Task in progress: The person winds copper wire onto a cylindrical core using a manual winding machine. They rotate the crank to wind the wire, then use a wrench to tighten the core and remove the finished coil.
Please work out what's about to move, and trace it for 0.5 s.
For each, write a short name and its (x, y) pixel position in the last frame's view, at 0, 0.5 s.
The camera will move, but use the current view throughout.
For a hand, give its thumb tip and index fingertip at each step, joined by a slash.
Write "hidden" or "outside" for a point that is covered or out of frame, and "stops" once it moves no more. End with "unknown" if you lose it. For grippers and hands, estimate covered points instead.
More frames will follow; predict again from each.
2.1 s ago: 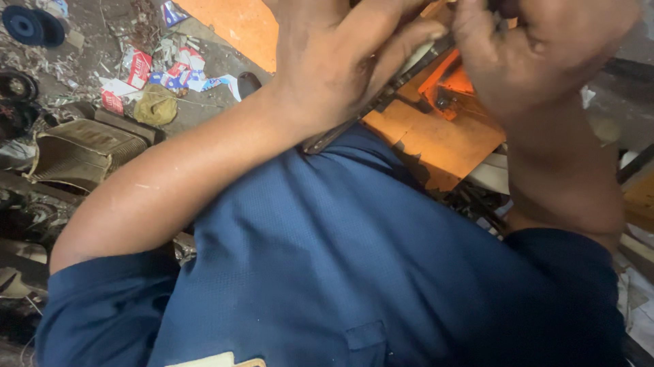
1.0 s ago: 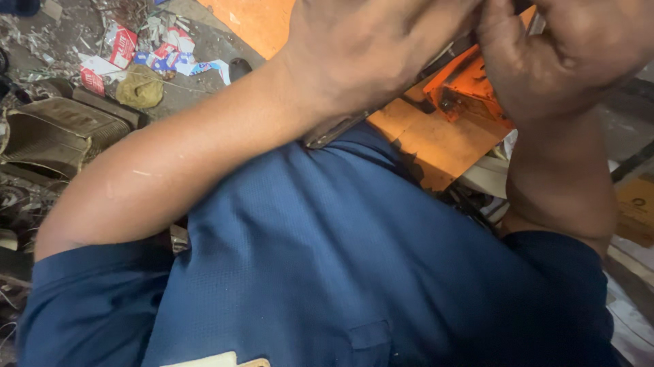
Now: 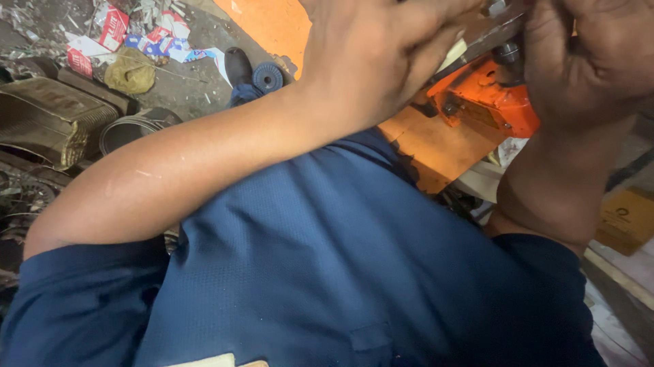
left hand: (455, 29)/outside (467, 21)/(478, 1)

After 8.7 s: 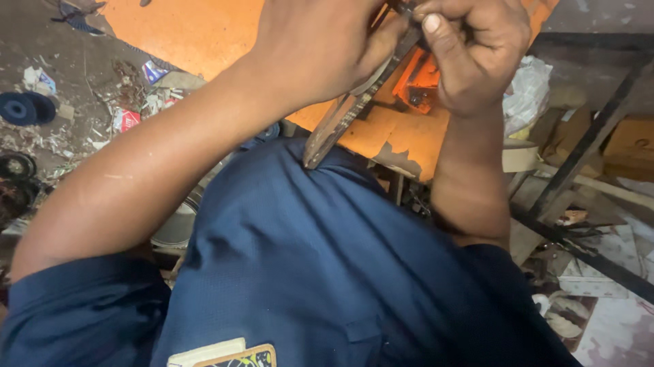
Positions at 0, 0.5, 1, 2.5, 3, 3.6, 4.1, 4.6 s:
coil former with copper wire: (386, 56) (380, 54) (359, 39) hidden (320, 28) (320, 28) (316, 58) (288, 71)
left hand: (396, 35)/(383, 5) (391, 18)/(395, 5) (413, 13)/outside unknown
right hand: (432, 11)/(425, 16) (432, 8)/(429, 17) (425, 26)/(443, 13) (462, 39)/outside (455, 63)/(464, 23) (385, 221)/(381, 216) (368, 259)/(360, 254) (411, 112)/(424, 93)

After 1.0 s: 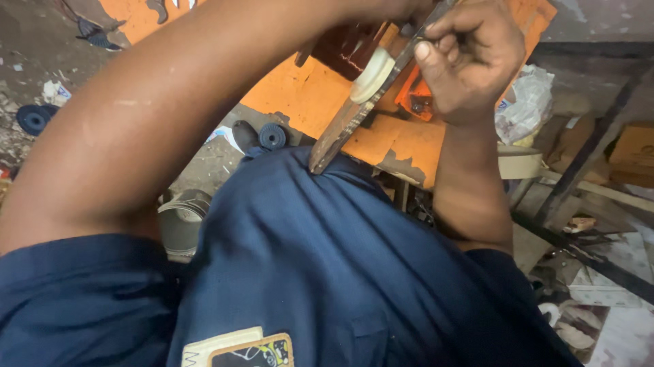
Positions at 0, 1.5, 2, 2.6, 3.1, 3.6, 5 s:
coil former with copper wire: (363, 53) hidden (326, 43) (326, 43) (321, 71) (295, 83) (319, 52)
right hand: (424, 42)/(441, 30) (459, 54)/outside (452, 77)/(459, 41) (389, 228)/(385, 222) (372, 265)/(364, 260) (413, 121)/(425, 103) (397, 115)/(394, 104)

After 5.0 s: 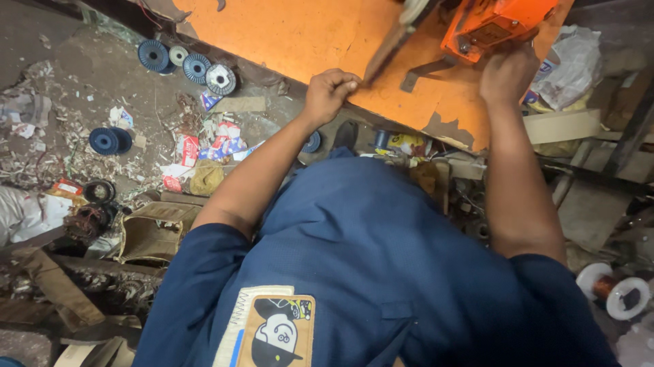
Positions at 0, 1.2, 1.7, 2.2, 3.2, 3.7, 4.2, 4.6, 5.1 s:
coil former with copper wire: (411, 12) outside (433, 5) outside outside outside outside outside outside
orange crank handle: hidden (541, 62) (587, 3) hidden hidden (552, 52) (553, 54) (554, 55) (580, 25)
right hand: (505, 51)/(501, 42) (526, 89)/(557, 90) outside (516, 29)/(503, 37) (525, 5)/outside (568, 71)/(582, 45) (497, 23)/(511, 8) (567, 69)/(579, 50) (486, 54)/(498, 37)

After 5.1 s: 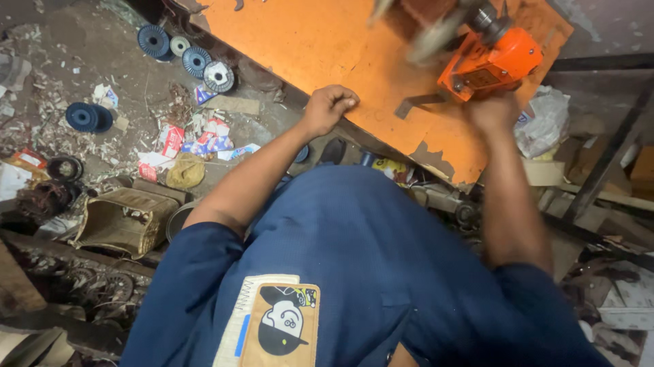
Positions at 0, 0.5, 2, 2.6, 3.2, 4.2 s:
coil former with copper wire: (427, 15) (439, 10) (434, 8) (429, 7) outside outside
orange crank handle: (547, 86) (569, 64) (570, 72) (530, 106) (496, 116) (563, 66)
right hand: (469, 98)/(480, 85) (583, 57)/(582, 49) (584, 63)/(586, 51) (530, 127)/(542, 109) (472, 149)/(484, 137) (583, 46)/(586, 39)

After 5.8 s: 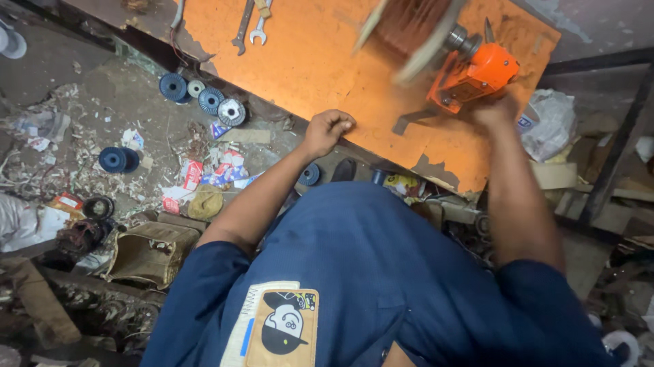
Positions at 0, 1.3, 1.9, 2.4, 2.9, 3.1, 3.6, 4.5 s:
coil former with copper wire: (412, 25) (415, 26) (416, 29) (431, 11) (442, 3) (449, 3) stops
orange crank handle: hidden (522, 61) (542, 66) (510, 118) (489, 99) (498, 126) hidden hidden
left hand: (348, 125)/(350, 124) (350, 127)/(353, 126) (352, 128)/(354, 128) (348, 126)/(350, 125) (358, 123)/(358, 121) stops
right hand: (472, 91)/(480, 78) (509, 61)/(516, 46) (534, 66)/(539, 51) (510, 141)/(507, 136) (441, 127)/(440, 128) (479, 150)/(483, 151) (487, 71)/(495, 60) (478, 98)/(482, 88)

